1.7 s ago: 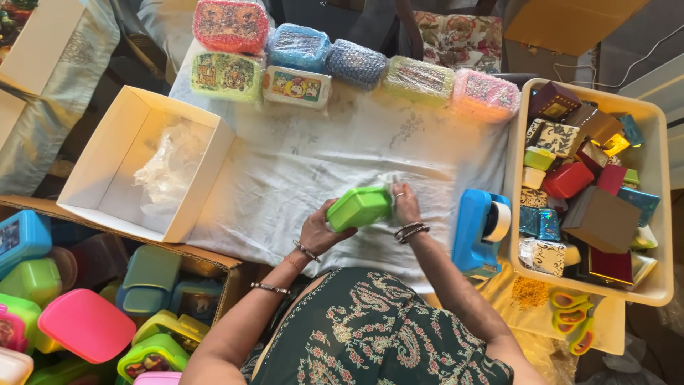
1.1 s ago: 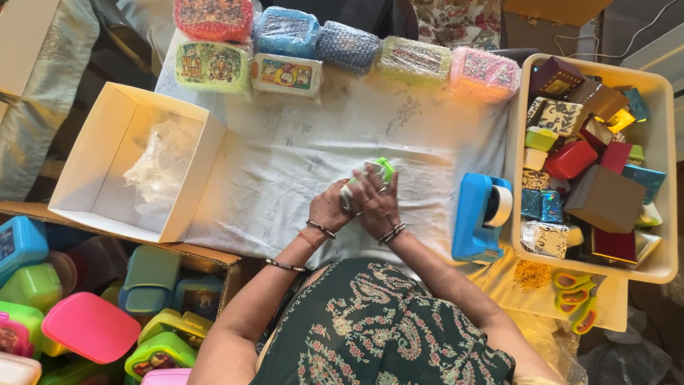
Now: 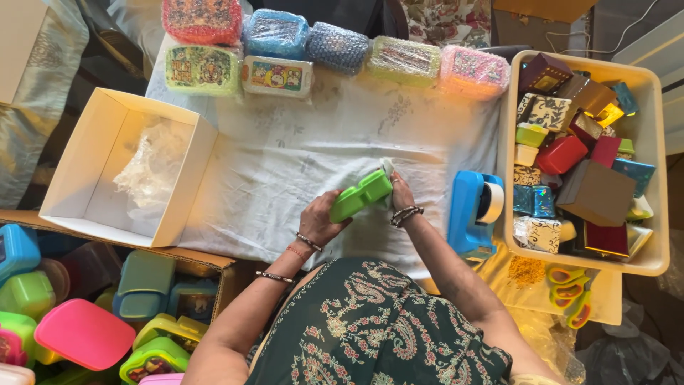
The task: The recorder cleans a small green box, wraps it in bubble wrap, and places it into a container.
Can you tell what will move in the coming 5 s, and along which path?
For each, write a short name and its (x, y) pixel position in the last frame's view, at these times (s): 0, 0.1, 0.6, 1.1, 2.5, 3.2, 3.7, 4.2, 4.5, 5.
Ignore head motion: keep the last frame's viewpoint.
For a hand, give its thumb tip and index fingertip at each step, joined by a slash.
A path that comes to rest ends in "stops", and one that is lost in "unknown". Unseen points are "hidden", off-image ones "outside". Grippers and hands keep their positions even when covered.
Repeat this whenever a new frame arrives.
small green cartoon lunch box: (360, 196) (362, 195) (368, 198) (363, 193) (369, 191) (374, 191) (361, 182) (363, 181) (364, 181) (365, 174)
white wiping cloth: (386, 171) (390, 168) (369, 177) (386, 181) (390, 171) (410, 164) (432, 159) stops
left hand: (352, 220)/(343, 191) (355, 220)/(345, 190) (381, 213)/(364, 198) (367, 217)/(356, 177) (361, 218)/(356, 187) (360, 218)/(358, 185) (355, 215)/(353, 171) (353, 213)/(344, 166) stops
right hand: (392, 173)/(382, 169) (394, 170)/(383, 166) (372, 187)/(370, 170) (390, 176)/(379, 177) (392, 173)/(386, 163) (413, 162)/(413, 162) (401, 188)/(406, 191) (384, 191)/(378, 199) (385, 189)/(379, 196) (385, 184)/(378, 195)

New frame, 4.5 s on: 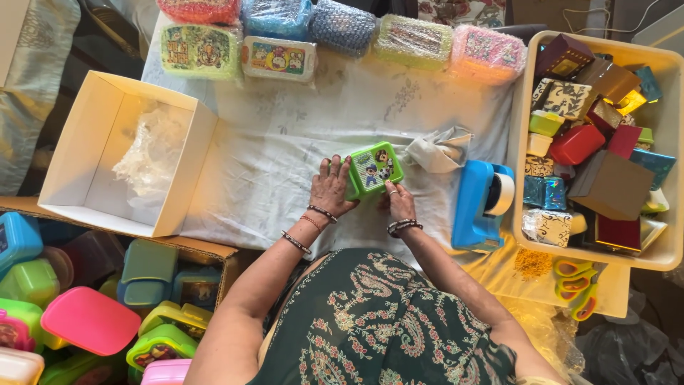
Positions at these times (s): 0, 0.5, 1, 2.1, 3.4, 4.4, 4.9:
left hand: (356, 205)/(348, 156) (356, 208)/(342, 156) (359, 207)/(342, 156) (344, 176)/(336, 156) (358, 208)/(350, 174) (354, 208)/(354, 172) (359, 216)/(350, 161)
right hand: (388, 180)/(382, 188) (388, 175)/(381, 186) (362, 192)/(361, 197) (365, 169)/(360, 166) (376, 198)/(384, 192) (382, 173)/(380, 145) (375, 182)/(369, 158)

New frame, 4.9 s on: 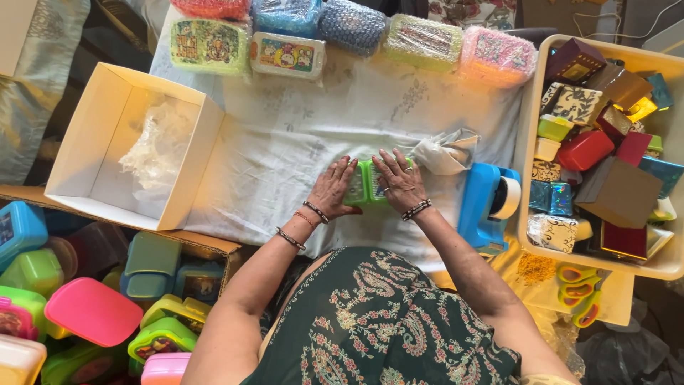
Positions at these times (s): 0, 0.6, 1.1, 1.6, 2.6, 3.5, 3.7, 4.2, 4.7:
small green cartoon lunch box: (374, 181) (372, 181) (386, 172) (383, 175) (391, 168) (372, 167) stops
left hand: (361, 215)/(354, 158) (361, 212)/(353, 158) (376, 194)/(354, 152) (352, 180)/(352, 174) (329, 175)/(335, 173) (366, 180)/(353, 149) (375, 195)/(370, 156) stops
right hand: (379, 180)/(374, 157) (379, 179)/(373, 156) (405, 172)/(412, 154) (396, 172)/(417, 151) (418, 163)/(420, 158) (411, 172)/(409, 155) (406, 184)/(406, 158) (391, 189)/(399, 158) (388, 188)/(399, 159)

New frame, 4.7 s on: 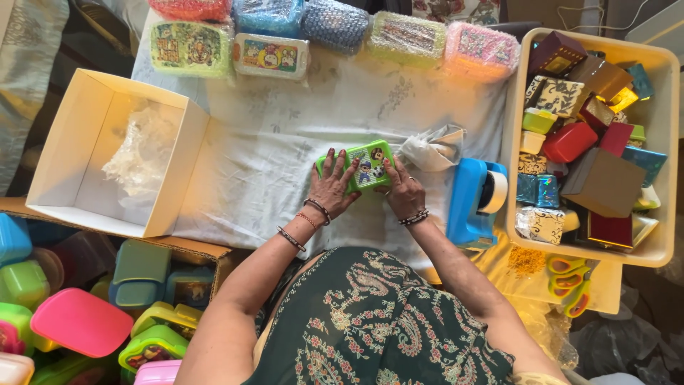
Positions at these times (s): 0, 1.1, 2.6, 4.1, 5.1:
small green cartoon lunch box: (356, 168) (352, 175) (350, 168) (349, 150) (343, 148)
left hand: (360, 195)/(357, 159) (336, 180)/(313, 162) (319, 171)/(311, 155) (317, 146)/(307, 136) (468, 286)/(484, 242)
right hand: (376, 188)/(385, 159) (385, 185)/(391, 181) (408, 258)/(413, 251) (487, 328)/(495, 326) (493, 278)/(487, 277)

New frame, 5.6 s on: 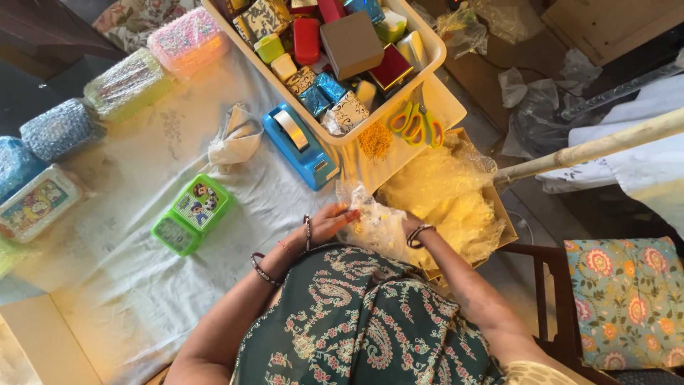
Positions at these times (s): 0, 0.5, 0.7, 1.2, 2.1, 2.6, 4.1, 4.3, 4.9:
clear plastic wrap sheet: (376, 221) (326, 209) (277, 195) (241, 206) (216, 247) (215, 250) (155, 266) (156, 261) (183, 246)
left hand: (357, 215)/(357, 224) (309, 192)/(315, 197) (247, 185)/(259, 187) (217, 202)/(225, 205) (138, 256)/(154, 257) (116, 262)/(119, 254) (171, 257)/(139, 245) (158, 256)/(137, 244) (155, 268)/(144, 257)
right hand: (376, 216)/(377, 222) (425, 208)/(437, 218) (443, 202)/(454, 204) (396, 215)/(414, 219) (260, 201)/(258, 190) (243, 201)/(244, 194) (163, 261)/(156, 257) (164, 269)/(163, 267) (222, 204)/(217, 205)

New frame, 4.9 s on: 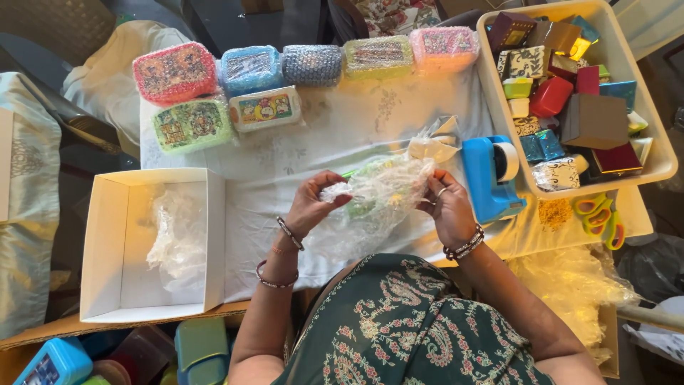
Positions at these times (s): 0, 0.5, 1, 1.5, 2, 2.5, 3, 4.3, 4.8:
clear plastic wrap sheet: (379, 192) (375, 178) (363, 192) (380, 189) (373, 178) (377, 185) (377, 194) (371, 207) (368, 205)
left hand: (347, 196)/(344, 182) (348, 182)/(342, 174) (351, 189)/(347, 184) (355, 191)/(345, 167) (354, 181)/(343, 183) (371, 197)/(358, 196) (385, 212)/(361, 209) (364, 195)/(363, 191) (348, 191)/(353, 188)
right hand: (434, 178)/(428, 175) (421, 178)/(435, 164) (377, 238)/(401, 178) (400, 192)/(409, 167) (404, 181)/(421, 173) (383, 201)/(385, 179) (396, 199)/(397, 192) (382, 216)/(386, 209) (378, 225)/(380, 221)

